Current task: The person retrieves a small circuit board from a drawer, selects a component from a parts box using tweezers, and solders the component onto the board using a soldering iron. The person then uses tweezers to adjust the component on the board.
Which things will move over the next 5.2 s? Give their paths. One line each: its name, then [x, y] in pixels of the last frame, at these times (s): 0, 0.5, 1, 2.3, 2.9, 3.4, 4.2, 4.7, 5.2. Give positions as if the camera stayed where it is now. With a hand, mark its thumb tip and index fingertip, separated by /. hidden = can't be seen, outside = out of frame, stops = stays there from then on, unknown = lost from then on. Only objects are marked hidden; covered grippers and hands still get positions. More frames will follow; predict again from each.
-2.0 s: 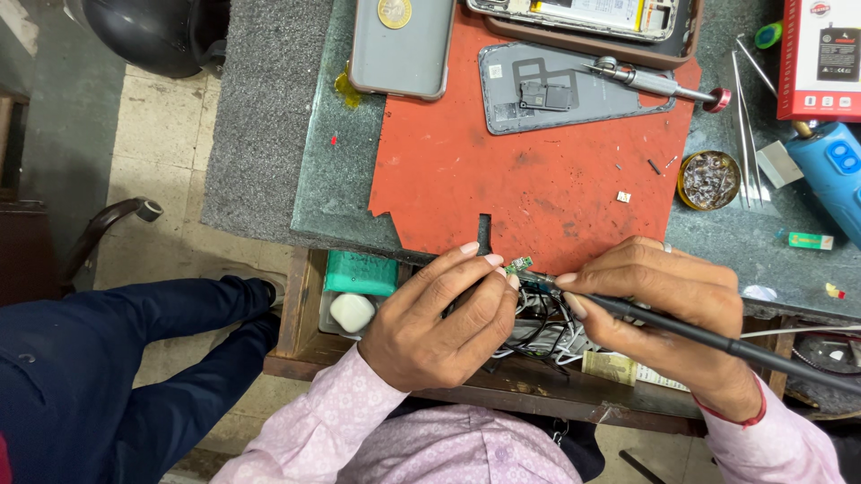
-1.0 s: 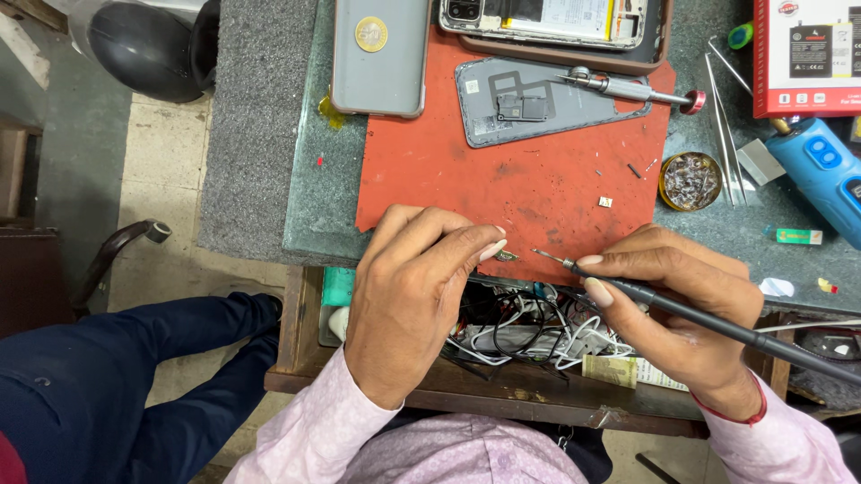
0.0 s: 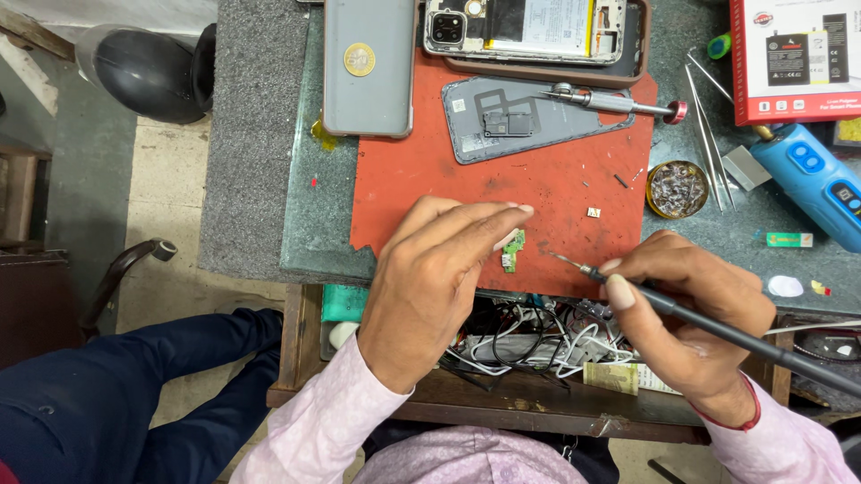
small green circuit board: [511, 249] [527, 252] [517, 250] [522, 252] [521, 251] [522, 251] [519, 251] [543, 253] [510, 225]
black corded soldering iron: [700, 320] [690, 308] [668, 321] [663, 327] [663, 327] [664, 330] [674, 325] outside outside
left hand: [491, 251]/[519, 212] [508, 275]/[516, 241] [492, 274]/[499, 243] [499, 248]/[486, 241] [502, 249]/[488, 242] [500, 250]/[489, 244] [499, 249]/[484, 245] [533, 258]/[527, 243] [519, 240]/[505, 216]
right hand: [619, 275]/[624, 268] [609, 274]/[620, 250] [577, 282]/[581, 262] [556, 285]/[561, 263] [556, 284]/[561, 264] [554, 283]/[559, 264] [576, 280]/[582, 264] outside outside

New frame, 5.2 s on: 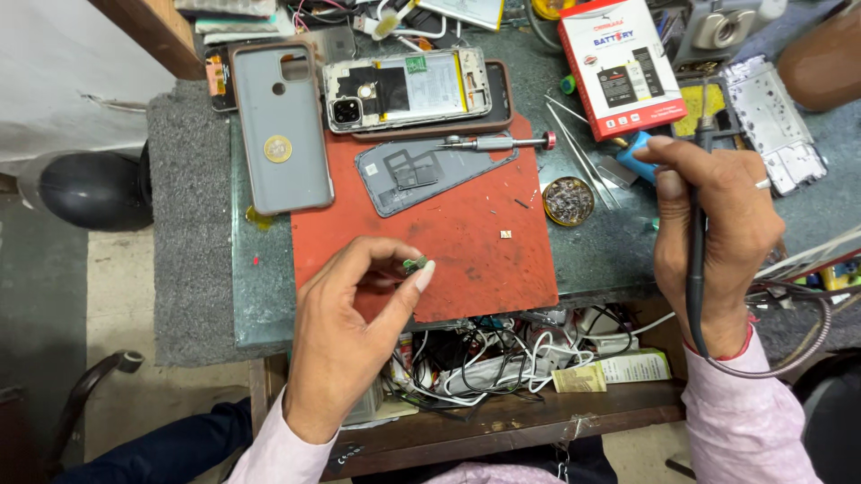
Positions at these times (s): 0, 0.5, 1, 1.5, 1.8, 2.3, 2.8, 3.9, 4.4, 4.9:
small green circuit board: [414, 265] [411, 264] [400, 264] [390, 260] [391, 257] [418, 263] [430, 269] [424, 270] [402, 269] [396, 265]
black corded soldering iron: [697, 235] [810, 250] [599, 195] [598, 197] [497, 304] [517, 290] [513, 290] [509, 295] stops
long metal tweezers: [583, 159] [583, 159] [561, 138] [593, 151] [478, 262] [485, 258] [482, 260] [468, 261] [462, 263] [460, 260]
left hand: [424, 275]/[409, 259] [405, 272]/[398, 256] [397, 274]/[389, 258] [382, 272]/[377, 258] [381, 274]/[373, 253] [399, 304]/[409, 274] [406, 305]/[416, 279] [401, 278]/[409, 262] [373, 273]/[394, 255] [389, 295]/[411, 243]
right hand: [666, 162]/[660, 152] [818, 171]/[819, 148] [577, 152]/[582, 139] [570, 173]/[576, 161] [489, 299]/[476, 272] [470, 277]/[468, 255] [467, 276]/[466, 256] [462, 275]/[463, 261] stops

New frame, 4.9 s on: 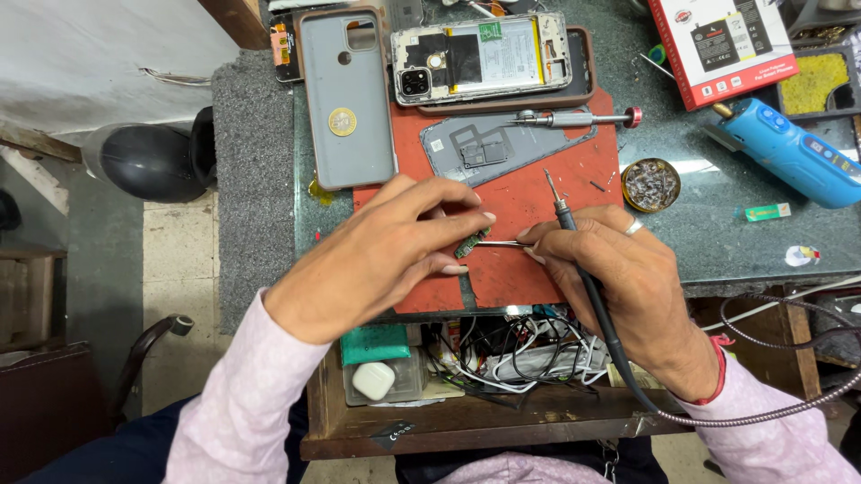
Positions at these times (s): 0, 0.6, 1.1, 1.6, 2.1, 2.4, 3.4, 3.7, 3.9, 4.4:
small green circuit board: [471, 242] [462, 247] [450, 248] [503, 238] [506, 237] [506, 231] [511, 226] stops
black corded soldering iron: [589, 285] [591, 282] [597, 284] [594, 286] [592, 284] [595, 279] [821, 249] [829, 266] [794, 256] [798, 254]
long metal tweezers: [527, 243] [530, 244] [539, 246] [540, 248] [541, 245] [543, 241] [562, 237] stops
left hand: [462, 272]/[489, 220] [445, 261]/[482, 231] [443, 276]/[452, 228] [494, 266]/[506, 209] [501, 267]/[508, 212] [508, 265]/[507, 203] [511, 255]/[510, 205] stops
right hand: [538, 256]/[542, 245] [541, 257]/[543, 246] [548, 259]/[551, 247] [551, 258]/[549, 245] [552, 257]/[547, 243] [552, 257]/[550, 242] [762, 192]/[756, 155] [720, 209]/[724, 190] [705, 203]/[714, 182] [710, 198]/[719, 179]

